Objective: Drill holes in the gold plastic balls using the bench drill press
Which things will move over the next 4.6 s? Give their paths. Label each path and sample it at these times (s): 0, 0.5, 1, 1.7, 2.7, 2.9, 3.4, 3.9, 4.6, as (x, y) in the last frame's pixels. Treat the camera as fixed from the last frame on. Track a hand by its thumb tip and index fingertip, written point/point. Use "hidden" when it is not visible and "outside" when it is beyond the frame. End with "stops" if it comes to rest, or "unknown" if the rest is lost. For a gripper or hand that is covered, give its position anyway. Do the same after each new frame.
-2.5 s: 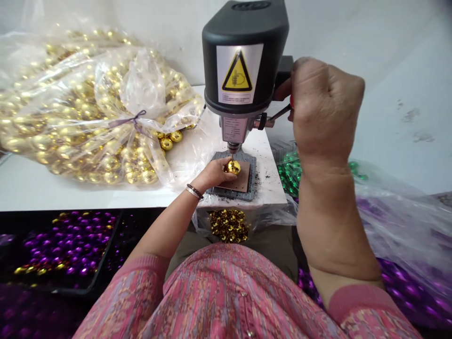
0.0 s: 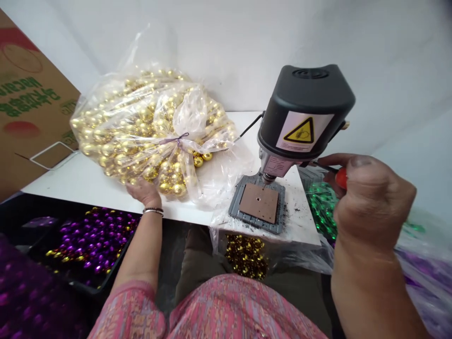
drill press lever with red knob: (340, 177) (345, 184) (328, 187) (323, 190) (325, 193) (326, 193) (326, 194) (343, 168) (349, 162)
gold plastic ball: hidden hidden hidden hidden (236, 188) (236, 187) (248, 205) (264, 201) (271, 198)
right hand: (348, 160)/(318, 165) (349, 173)/(323, 166) (339, 181)/(314, 174) (336, 174)/(307, 173) (335, 178)/(309, 177) (338, 177)/(308, 178) (342, 178)/(309, 178) (359, 142)/(339, 174) (357, 136)/(344, 166)

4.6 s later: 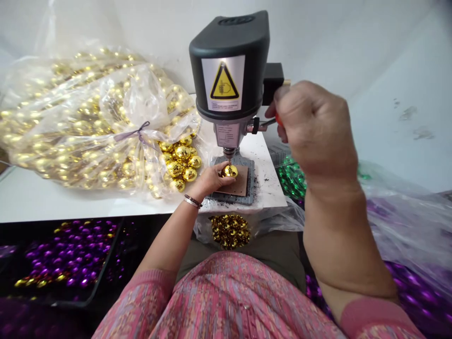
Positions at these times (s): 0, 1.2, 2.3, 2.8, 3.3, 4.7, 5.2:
drill press lever with red knob: (278, 117) (264, 156) (276, 140) (275, 142) (274, 141) (264, 160) (260, 167)
gold plastic ball: (230, 171) (222, 173) (210, 249) hidden hidden hidden hidden
gold plastic ball: hidden hidden hidden (182, 167) (218, 169) (231, 172) (232, 172)
left hand: (233, 179)/(230, 163) (235, 180)/(232, 165) (196, 167)/(198, 160) (186, 174)/(179, 159) (218, 168)/(221, 167) (234, 177)/(231, 167) (234, 178)/(232, 167)
right hand: (278, 87)/(275, 122) (265, 159)/(254, 153) (284, 113)/(270, 143) (282, 116)/(265, 144) (283, 114)/(257, 135) (265, 159)/(253, 161) (262, 168)/(252, 164)

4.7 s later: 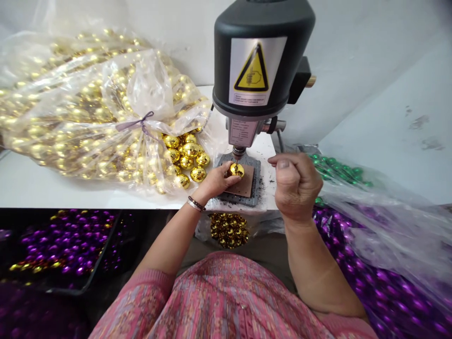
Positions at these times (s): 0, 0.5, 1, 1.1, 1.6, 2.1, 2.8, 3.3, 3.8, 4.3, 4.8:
drill press lever with red knob: (280, 162) (273, 169) (306, 134) (305, 135) (303, 140) (299, 142) (299, 141) (283, 161) (275, 169) (297, 148) (299, 147)
gold plastic ball: (237, 170) (237, 171) (233, 196) (233, 214) hidden hidden hidden hidden hidden hidden hidden
gold plastic ball: (198, 174) (198, 174) (198, 174) (198, 174) (201, 173) (219, 171) (238, 170) (238, 170) (235, 170) (231, 173) (221, 252)
left hand: (239, 177)/(236, 165) (239, 178)/(237, 166) (230, 201)/(234, 182) (220, 185)/(221, 173) (196, 180)/(204, 166) (222, 176)/(223, 165) (238, 177)/(236, 166) (240, 177)/(238, 171) (240, 178)/(238, 172) (237, 180)/(238, 168) (193, 149)/(190, 141)
right hand: (282, 161)/(267, 163) (275, 171)/(264, 166) (330, 99)/(286, 132) (329, 102)/(285, 134) (323, 112)/(283, 138) (317, 112)/(281, 138) (316, 108)/(282, 139) (285, 157)/(268, 165) (281, 167)/(265, 165) (310, 130)/(278, 147) (316, 123)/(282, 143)

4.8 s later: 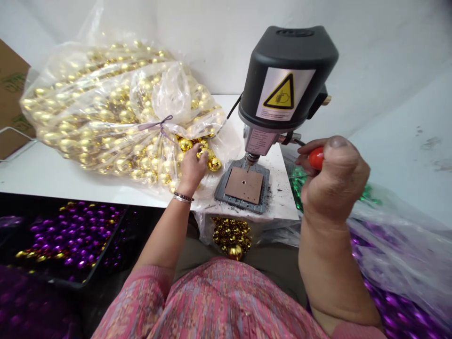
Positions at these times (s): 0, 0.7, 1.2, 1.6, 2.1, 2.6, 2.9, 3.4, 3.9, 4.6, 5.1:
drill press lever with red knob: (316, 158) (314, 160) (313, 160) (313, 161) (305, 170) (291, 178) (284, 180) (330, 139) (326, 143) (342, 88) (340, 86)
gold plastic ball: (201, 151) (221, 168) (239, 177) (244, 177) (246, 177) (246, 178) (246, 177) (243, 203) hidden hidden hidden
gold plastic ball: (215, 164) (215, 164) (215, 164) (215, 164) (215, 164) (215, 164) (215, 164) (215, 164) (215, 171) (238, 172) (247, 176)
left hand: (207, 152)/(204, 145) (221, 175)/(224, 161) (241, 183)/(240, 172) (245, 184)/(246, 172) (248, 185)/(248, 170) (248, 186)/(249, 174) (248, 186)/(249, 175) (240, 210)/(246, 188) (215, 173)/(212, 168) (240, 172)/(237, 170) (245, 184)/(243, 170)
right hand: (334, 138)/(299, 153) (333, 139)/(296, 156) (332, 141)/(296, 158) (333, 141)/(296, 158) (314, 152)/(294, 166) (297, 173)/(281, 171) (286, 181)/(275, 175) (360, 116)/(315, 139) (356, 128)/(310, 144) (384, 42)/(334, 91) (376, 44)/(346, 92)

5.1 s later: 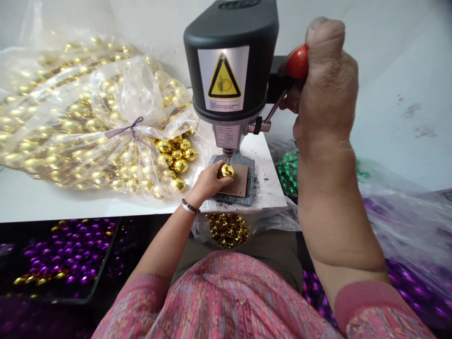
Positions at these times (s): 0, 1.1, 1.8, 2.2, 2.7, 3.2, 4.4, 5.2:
drill press lever with red knob: (297, 64) (266, 169) (274, 164) (282, 148) (280, 152) (278, 152) (264, 171) (281, 147)
gold plastic ball: (227, 171) (230, 171) (229, 172) (229, 214) hidden hidden hidden hidden
gold plastic ball: (181, 166) (181, 166) (181, 166) (181, 166) (180, 166) (218, 169) (230, 172) (228, 182)
left hand: (230, 179)/(227, 165) (233, 181)/(231, 163) (235, 181)/(232, 168) (218, 184)/(216, 170) (182, 171)/(183, 166) (220, 170)/(219, 168) (232, 180)/(230, 169) (232, 193)/(229, 174)
right hand: (325, 10)/(304, 70) (267, 156)/(250, 144) (270, 148)/(252, 153) (288, 121)/(271, 148) (286, 125)/(264, 151) (284, 125)/(257, 152) (266, 159)/(251, 167) (296, 115)/(265, 142)

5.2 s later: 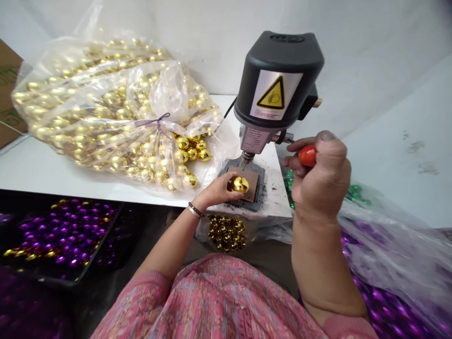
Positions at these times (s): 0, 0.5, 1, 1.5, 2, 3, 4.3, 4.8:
drill press lever with red knob: (307, 155) (307, 160) (304, 160) (303, 161) (302, 164) (299, 168) (291, 173) (284, 172)
gold plastic ball: (190, 181) (191, 181) (219, 176) (226, 172) (51, 176) hidden hidden hidden
gold plastic ball: (205, 154) (205, 154) (205, 154) (205, 154) (205, 154) (215, 154) (242, 176) (242, 176)
left hand: (242, 195)/(241, 178) (190, 185)/(189, 178) (221, 182)/(219, 171) (222, 168)/(224, 163) (79, 169)/(97, 164) (221, 158)/(216, 150) (247, 188)/(245, 171) (246, 186)/(244, 172)
right hand: (326, 130)/(292, 149) (321, 137)/(292, 154) (322, 139)/(286, 156) (320, 140)/(285, 157) (314, 146)/(287, 158) (310, 151)/(283, 161) (295, 159)/(279, 170) (285, 168)/(275, 175)

